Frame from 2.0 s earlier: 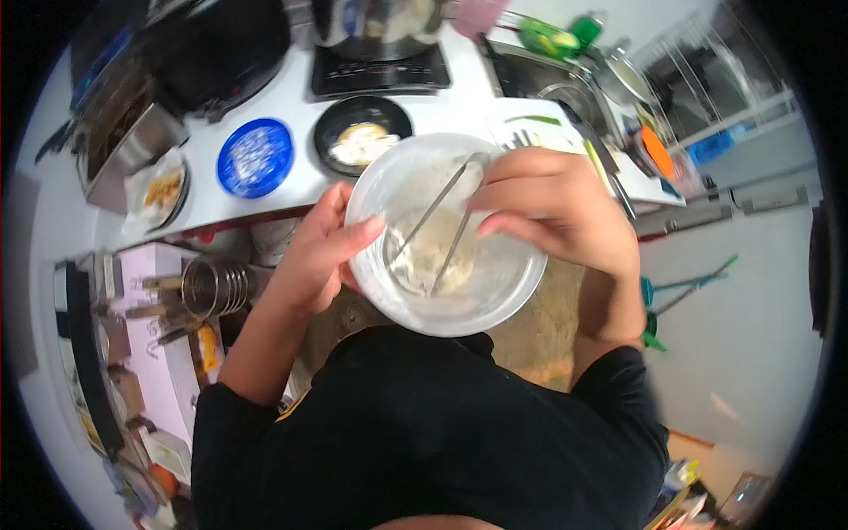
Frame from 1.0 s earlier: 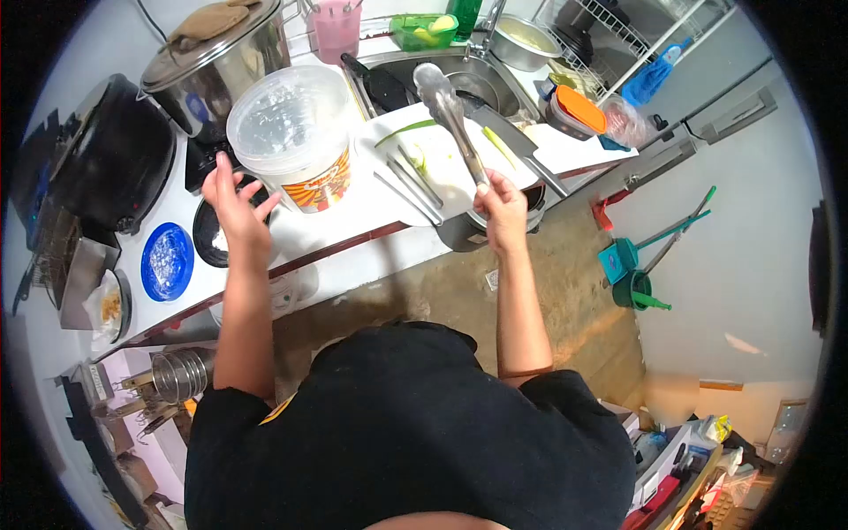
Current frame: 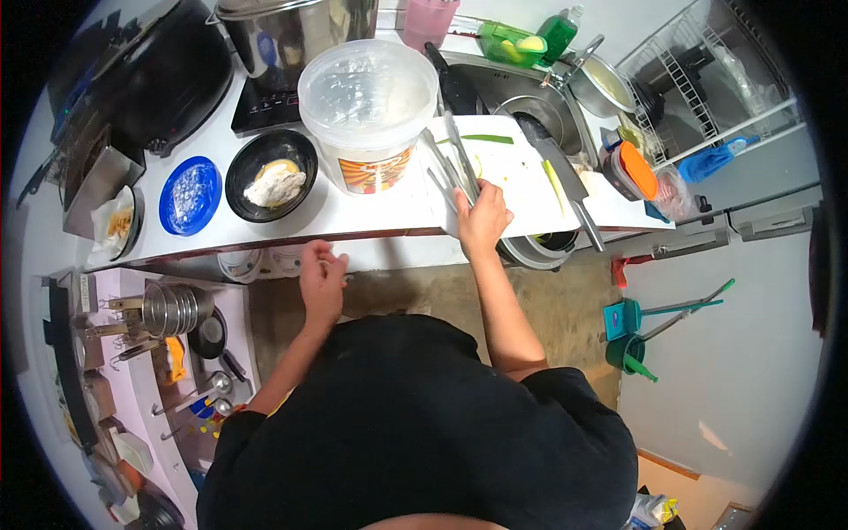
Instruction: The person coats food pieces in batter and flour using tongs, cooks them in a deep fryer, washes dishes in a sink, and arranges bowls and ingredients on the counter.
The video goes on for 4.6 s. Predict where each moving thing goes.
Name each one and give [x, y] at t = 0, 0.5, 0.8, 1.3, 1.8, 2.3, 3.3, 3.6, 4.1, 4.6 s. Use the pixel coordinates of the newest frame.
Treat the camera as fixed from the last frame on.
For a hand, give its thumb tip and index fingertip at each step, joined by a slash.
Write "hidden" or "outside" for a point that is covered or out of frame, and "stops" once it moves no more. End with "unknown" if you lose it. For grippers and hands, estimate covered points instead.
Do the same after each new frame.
large metal tongs: [453, 163] [490, 109] [376, 68] [168, 184] [181, 198] [188, 201] stops
black bowl: [272, 175] [272, 175] [272, 175] [272, 175] [272, 175] [272, 175] [310, 289] [334, 268] [356, 256] [356, 269]
small metal tongs: [469, 188] [469, 188] [469, 188] [469, 188] [469, 188] [469, 188] [477, 175] [504, 173] [388, 258] [491, 191]
left hand: [351, 256]/[338, 246] [467, 252]/[472, 228] [464, 245]/[473, 221] [385, 306]/[384, 281] [271, 356]/[259, 342] [264, 286]/[263, 282] [284, 319]/[307, 297] [306, 296]/[329, 278] [304, 257]/[349, 252] [307, 267]/[350, 265]
right hand: [462, 192]/[485, 181] [507, 161]/[513, 160] [401, 98]/[431, 77] [199, 222]/[199, 187] [187, 232]/[199, 194] [411, 212]/[412, 209] [486, 199]/[495, 200] [507, 204]/[516, 199] [417, 284]/[407, 271] [499, 213]/[508, 208]

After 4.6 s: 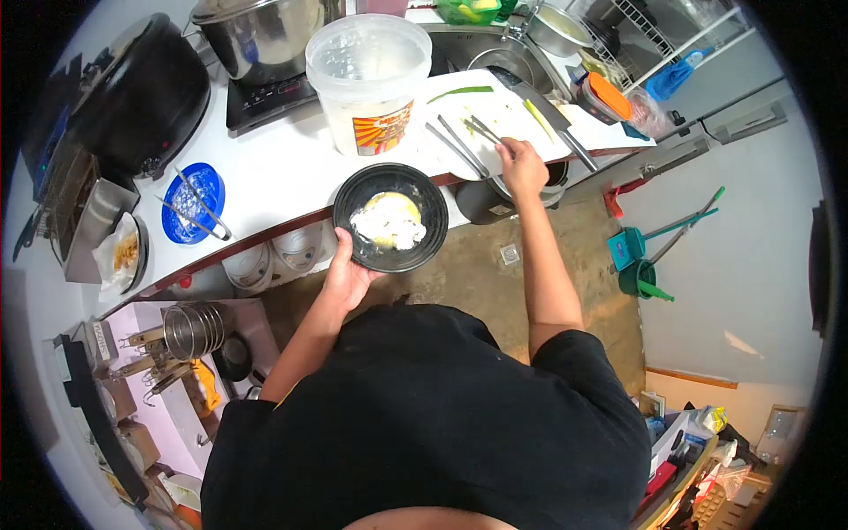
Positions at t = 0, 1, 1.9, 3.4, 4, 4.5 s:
black bowl: [390, 217] [398, 209] [443, 197] [476, 193] stops
small metal tongs: [488, 132] [430, 228] [452, 230] [488, 198] [495, 178] [501, 206]
left hand: [340, 227]/[379, 220] [343, 213]/[387, 211] [369, 208]/[406, 201] [399, 204]/[428, 195] [402, 200]/[429, 195] [400, 188]/[438, 192]
right hand: [502, 146]/[508, 141] [457, 232]/[454, 223] [481, 236]/[479, 222] [509, 208]/[510, 200] [514, 191]/[520, 177] [526, 208]/[534, 202]

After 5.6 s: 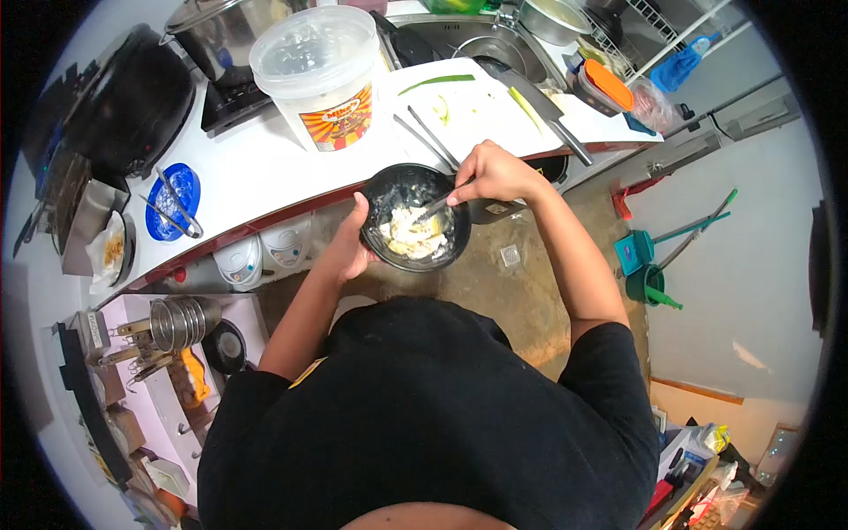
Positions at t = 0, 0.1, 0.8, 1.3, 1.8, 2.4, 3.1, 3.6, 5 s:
black bowl: [415, 217] [402, 204] [416, 201] [407, 209] [405, 216] [380, 218] [369, 216] [378, 217] [371, 228]
small metal tongs: [439, 205] [444, 182] [446, 212] [449, 199] [417, 210] [428, 196] [394, 190] [418, 226] [397, 210]
left hand: [362, 190]/[403, 202] [347, 188]/[391, 192] [355, 196]/[397, 193] [347, 215]/[390, 205] [355, 234]/[372, 207] [328, 239]/[357, 217] [320, 237]/[347, 217] [320, 234]/[361, 215] [315, 237]/[356, 222]
right hand: [458, 203]/[469, 192] [463, 195]/[472, 183] [459, 220]/[474, 209] [465, 214]/[486, 202] [435, 204]/[455, 216] [444, 205]/[469, 206] [419, 197]/[432, 213] [443, 229]/[466, 228] [413, 215]/[435, 213]

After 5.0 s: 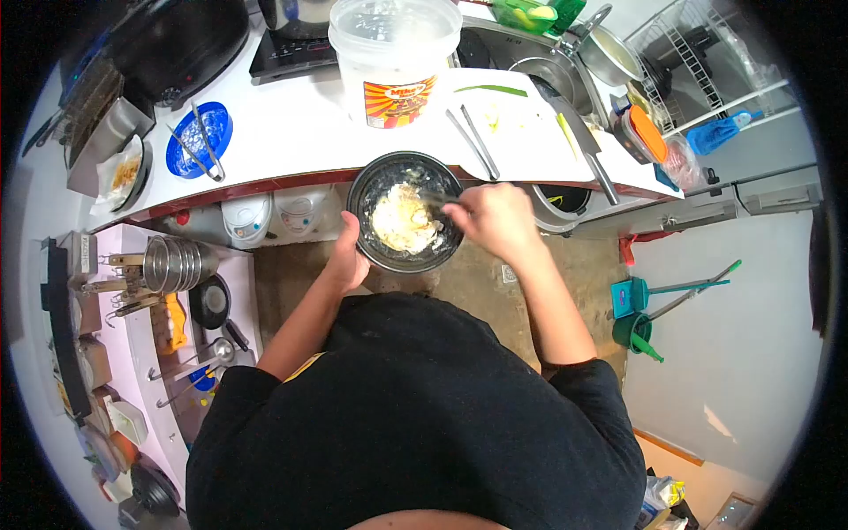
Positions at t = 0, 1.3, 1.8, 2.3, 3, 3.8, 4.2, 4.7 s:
black bowl: [405, 212] [389, 201] [385, 206] [382, 199] [381, 201] [380, 204] [377, 204] [368, 177]
small metal tongs: [440, 200] [405, 194] [397, 196] [427, 195] [431, 202] [407, 199] [396, 190] [421, 146]
left hand: [349, 207]/[389, 203] [343, 212]/[361, 197] [334, 217]/[358, 202] [326, 212]/[367, 198] unknown
right hand: [455, 209]/[476, 213] [427, 216]/[429, 203] [421, 217]/[419, 201] [444, 206]/[456, 197] [447, 211]/[456, 204] [422, 212]/[429, 198] [410, 200]/[419, 190] [448, 161]/[457, 155]

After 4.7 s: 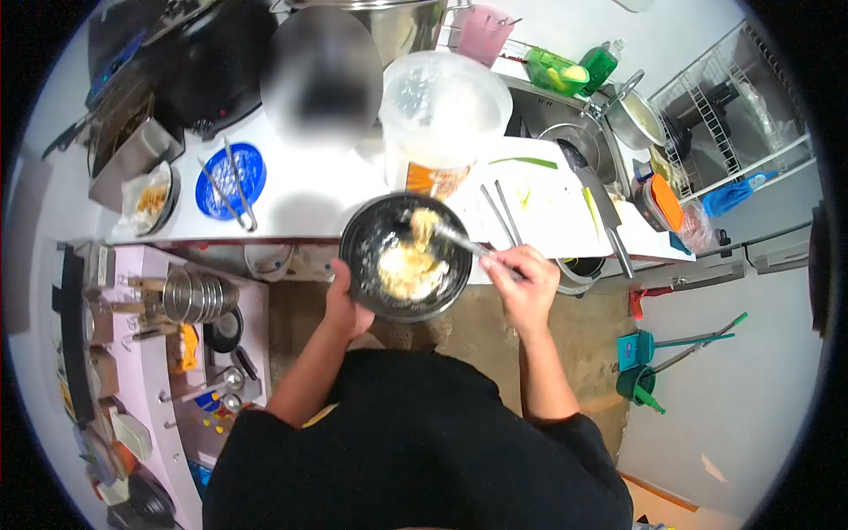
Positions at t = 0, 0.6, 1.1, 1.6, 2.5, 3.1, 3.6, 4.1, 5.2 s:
black bowl: [405, 256] [355, 244] [341, 202] [373, 235] [413, 249] [398, 243] [390, 243] [378, 238] [376, 236]
small metal tongs: [464, 242] [411, 199] [492, 83] [418, 214] [466, 223] [471, 220] [418, 225] [395, 263] [406, 244]
batter-coated food piece: [423, 225] [353, 197] [449, 67] hidden hidden hidden hidden hidden hidden
batter-coated food piece: hidden hidden [338, 204] [361, 234] [415, 232] [406, 238] [378, 244] [369, 240] [368, 241]
batter-coated food piece: hidden hidden [358, 225] [391, 262] [428, 278] [409, 270] [408, 267] [395, 263] [392, 263]
left hand: [336, 256]/[385, 247] [280, 254]/[327, 238] [270, 210]/[321, 198] [298, 240]/[350, 227] [336, 250]/[387, 235] [332, 255]/[373, 237] [328, 256]/[360, 236] [327, 260]/[346, 235] [319, 265]/[350, 235]
right hand: [488, 261]/[496, 255] [437, 206]/[444, 189] [508, 101]/[519, 103] [443, 224]/[452, 206] [508, 232]/[511, 224] [518, 229]/[515, 213] [457, 235]/[452, 224] [416, 276]/[424, 256] [427, 254]/[428, 250]

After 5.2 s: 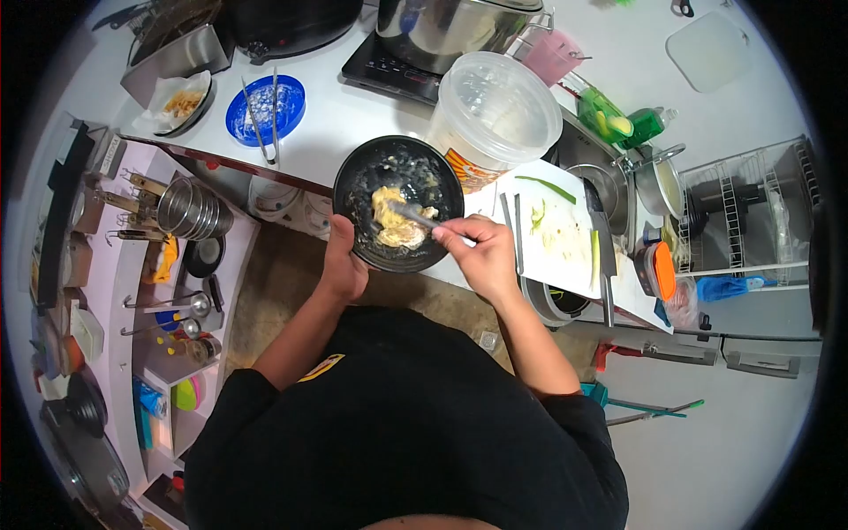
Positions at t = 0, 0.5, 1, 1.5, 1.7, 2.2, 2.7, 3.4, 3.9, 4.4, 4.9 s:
black bowl: [398, 204] [408, 201] [420, 198] [411, 205] [419, 219] [427, 220] [427, 226] [415, 206] [419, 205] [417, 215] [406, 211]
small metal tongs: [424, 221] [416, 228] [563, 100] [540, 147] [527, 160] [454, 247] [478, 196] [468, 203] [461, 225] [428, 245] [460, 217]
batter-coated food piece: [390, 207] [387, 212] [504, 59] hidden hidden hidden hidden hidden hidden hidden hidden
batter-coated food piece: [404, 235] [415, 231] [428, 228] [415, 232] [417, 248] [424, 249] [425, 215] [407, 193] [417, 219] [415, 229] [404, 203]
right hand: [441, 237]/[442, 234] [438, 239]/[440, 235] [587, 131]/[571, 131] [557, 170]/[568, 158] [553, 189]/[554, 175] [488, 261]/[490, 244] [504, 225]/[515, 205] [488, 222]/[499, 211] [479, 237]/[490, 227] [459, 262]/[457, 244] [488, 242]/[497, 225]

